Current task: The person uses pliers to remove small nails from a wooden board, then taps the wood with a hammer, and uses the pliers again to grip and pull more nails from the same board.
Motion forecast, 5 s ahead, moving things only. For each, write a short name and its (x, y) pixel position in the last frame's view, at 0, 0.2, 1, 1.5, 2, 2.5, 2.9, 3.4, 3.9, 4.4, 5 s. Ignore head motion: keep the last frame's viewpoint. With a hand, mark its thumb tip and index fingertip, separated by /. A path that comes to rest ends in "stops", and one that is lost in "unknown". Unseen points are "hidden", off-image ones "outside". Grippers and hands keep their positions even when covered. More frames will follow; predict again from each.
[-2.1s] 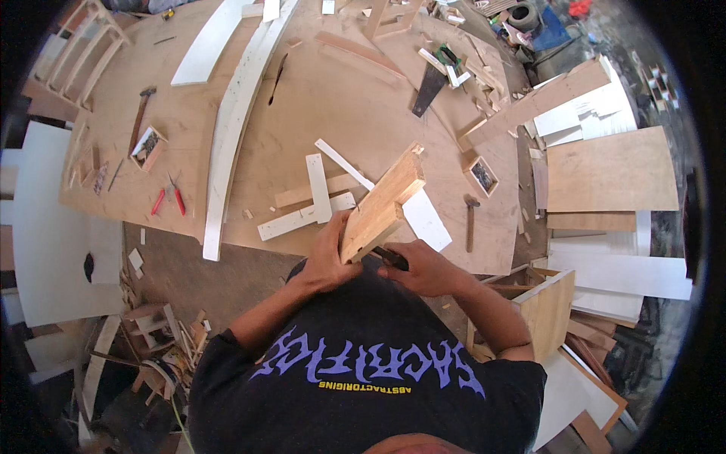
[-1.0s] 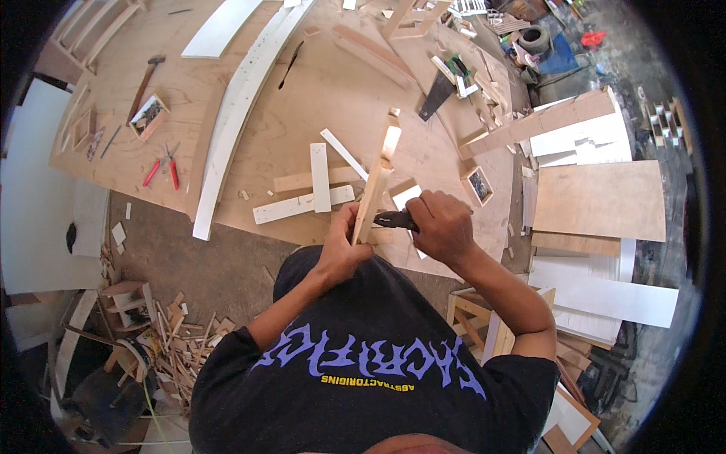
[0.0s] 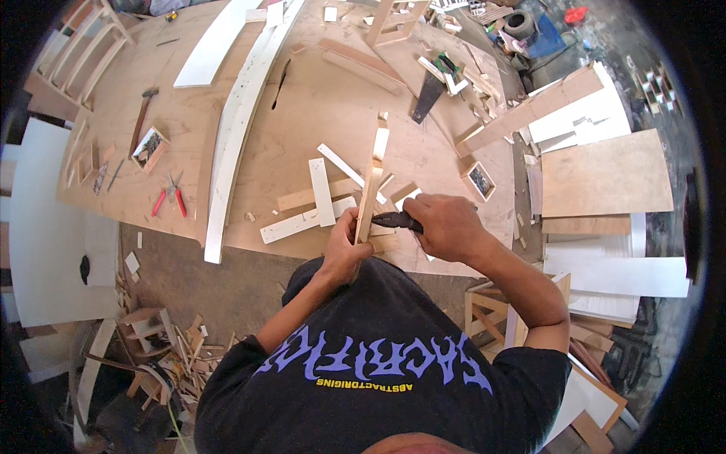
notched wooden board: (372, 182) (383, 179) (377, 192) (374, 173) (415, 194) (478, 217) (502, 259) (508, 290) (493, 264) (499, 237) (459, 189)
black pliers: (400, 220) (411, 216) (406, 223) (398, 239) (426, 245) (473, 290) (486, 309) (503, 326) (492, 304) (505, 284) (469, 248)
small nail: hidden hidden hidden hidden hidden hidden hidden hidden (478, 294) (489, 279) (440, 242)
left hand: (373, 247)/(371, 212) (379, 244)/(379, 211) (383, 245)/(379, 214) (381, 229)/(364, 195) (409, 239)/(419, 218) (455, 269)/(460, 235) (477, 307)/(489, 265) (479, 319)/(494, 280) (471, 314)/(477, 275) (477, 299)/(485, 256) (430, 268)/(440, 211)
right hand: (415, 223)/(417, 212) (425, 215)/(423, 205) (417, 232)/(417, 218) (391, 253)/(383, 241) (418, 245)/(413, 238) (478, 300)/(458, 293) (491, 319)/(475, 316) (508, 331)/(498, 337) (491, 317)/(494, 309) (507, 285)/(517, 278) (482, 252)/(490, 243)

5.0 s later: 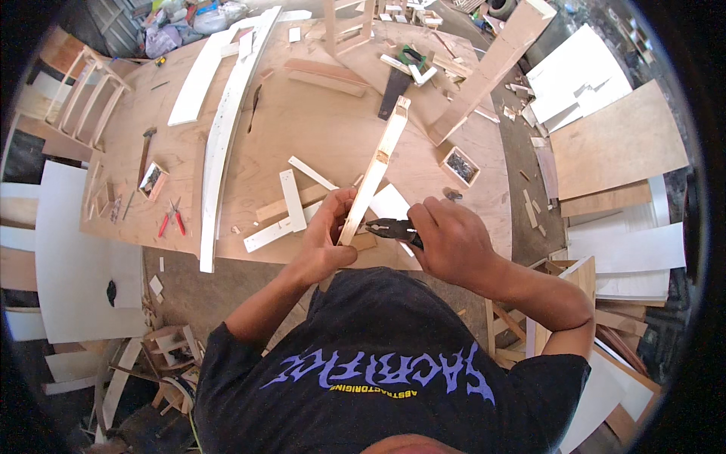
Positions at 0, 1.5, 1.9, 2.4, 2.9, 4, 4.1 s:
notched wooden board: (375, 170) (393, 176) (269, 191) (401, 224) (382, 218) (378, 223) (378, 223)
black pliers: (398, 230) (419, 242) (537, 229) (519, 259) (504, 262) (401, 255) (401, 256)
small nail: (362, 227) hidden (522, 201) (510, 231) (502, 229) (385, 217) (382, 219)
left hand: (352, 255)/(363, 197) (372, 239)/(383, 198) (272, 210)/(273, 188) (399, 254)/(378, 236) (381, 230)/(362, 209) (378, 216)/(383, 206) (377, 218)/(382, 207)
right hand: (417, 234)/(423, 223) (412, 248)/(426, 262) (523, 240)/(530, 233) (504, 270)/(503, 270) (494, 266)/(486, 271) (402, 263)/(390, 244) (402, 260)/(393, 243)

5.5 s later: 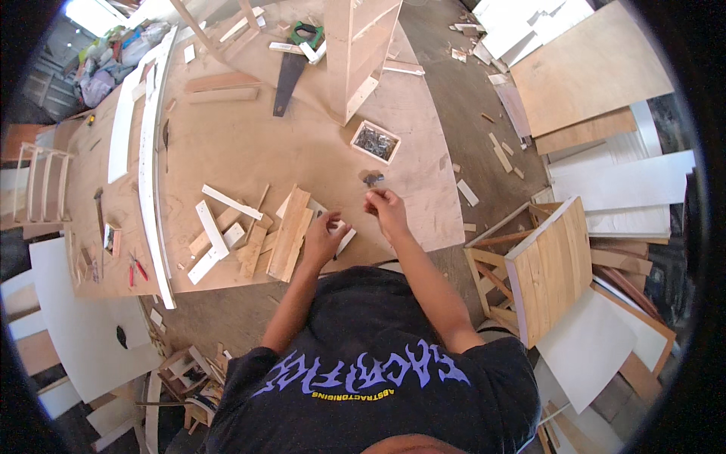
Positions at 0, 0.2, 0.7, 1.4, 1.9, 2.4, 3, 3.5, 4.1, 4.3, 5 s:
notched wooden board: (290, 233) (290, 233) (293, 229) (307, 211) (310, 195) stops
wooden-handled hammer: (373, 185) (373, 185) (373, 185) (381, 197) (378, 199) (338, 187) (338, 175) (337, 164) (332, 179) (333, 169) (336, 164)
small nail: (370, 190) (375, 157) hidden hidden hidden hidden hidden hidden hidden hidden hidden
left hand: (346, 225)/(337, 216) (330, 238)/(320, 232) (300, 258)/(274, 242) (309, 237)/(293, 209) (311, 214)/(291, 195) (302, 188)/(288, 180) (305, 189)/(292, 180) stops
right hand: (369, 193)/(367, 194) (379, 157)/(378, 158) (340, 230)/(340, 220) (382, 215)/(395, 201) (383, 209)/(388, 207) (349, 199)/(349, 195) (350, 178)/(347, 186) (349, 173)/(351, 184) (348, 174)/(354, 185) (348, 172)/(353, 186) (350, 174)/(360, 187)

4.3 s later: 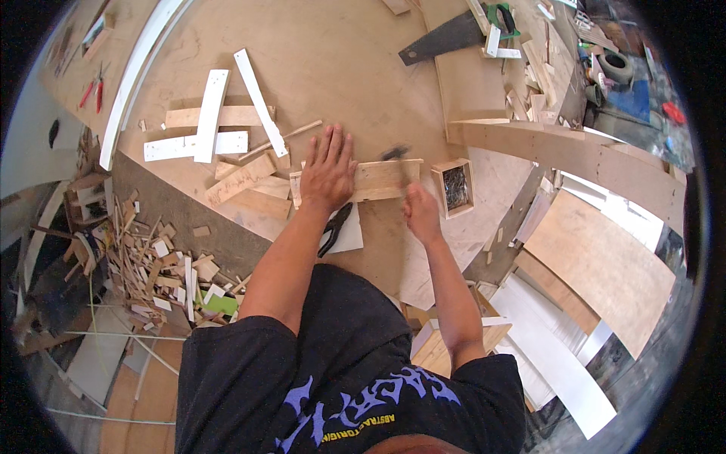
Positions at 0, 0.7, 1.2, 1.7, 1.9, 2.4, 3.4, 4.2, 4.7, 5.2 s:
notched wooden board: (357, 182) (357, 183) (357, 185) (356, 184) (355, 184) (355, 184) (354, 182) (356, 178) (359, 154) (363, 155)
wooden-handled hammer: (403, 174) (410, 170) (411, 170) (408, 175) (392, 186) (387, 192) (381, 195) (400, 205) (404, 224) (382, 244)
right hand: (410, 186)/(397, 195) (408, 187)/(402, 202) (408, 186)/(399, 196) (407, 189)/(395, 199) (404, 194)/(392, 205) (399, 202)/(389, 214) (383, 209)/(372, 211) (393, 215)/(386, 215) (385, 226)/(404, 216) (324, 217)/(356, 212)

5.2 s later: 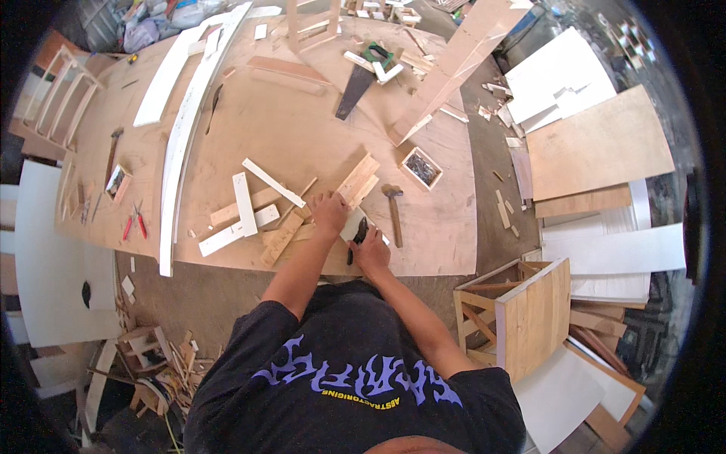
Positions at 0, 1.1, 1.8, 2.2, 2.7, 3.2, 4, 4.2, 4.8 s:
notched wooden board: (349, 191) (347, 198) (335, 211) (350, 212) (355, 215) (362, 228) (355, 252) (354, 259) (350, 254)
black pliers: (358, 237) (337, 280) (320, 290) (325, 289) (324, 290) (323, 298) (322, 304) (322, 307) (315, 310)
left hand: (346, 210)/(331, 193) (327, 244)/(322, 208) (313, 268)/(312, 226) (322, 268)/(325, 226) (321, 267)/(327, 227) (322, 274)/(336, 236) (308, 282)/(333, 247) (304, 284)/(332, 248) (301, 273)/(329, 240)
right hand: (349, 244)/(369, 228) (340, 287)/(332, 274) (324, 293)/(330, 288) (328, 294)/(332, 288) (331, 298)/(326, 293) (320, 312)/(329, 310) (316, 316)/(331, 319) (319, 321)/(336, 324) (330, 332)/(316, 307)

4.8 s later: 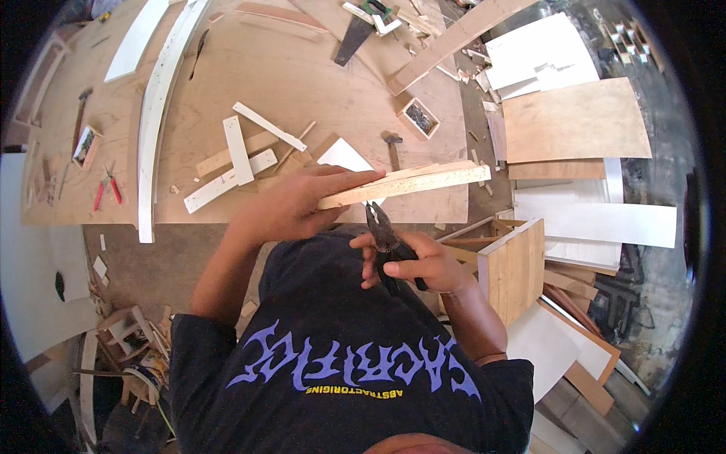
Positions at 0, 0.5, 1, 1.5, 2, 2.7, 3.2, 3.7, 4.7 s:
notched wooden board: (404, 184) (434, 203) (453, 223) (478, 229) (485, 239) (490, 229) (479, 211) (447, 192) (372, 180)
black pliers: (386, 241) (408, 254) (426, 268) (463, 277) (470, 285) (475, 283) (471, 272) (440, 266) (360, 265)
left hand: (342, 207)/(382, 169) (387, 232)/(409, 192) (415, 252)/(426, 208) (447, 257)/(461, 219) (461, 268)/(470, 229) (470, 264)/(471, 222) (459, 251)/(462, 206) (424, 240)/(423, 188) (333, 232)/(345, 170)
right hand: (385, 269)/(358, 245) (434, 284)/(375, 272) (446, 280)/(412, 296) (471, 280)/(452, 295) (478, 270)/(469, 301) (480, 267)/(474, 299) (476, 255)/(468, 285) (448, 245)/(439, 282) (380, 283)/(316, 277)

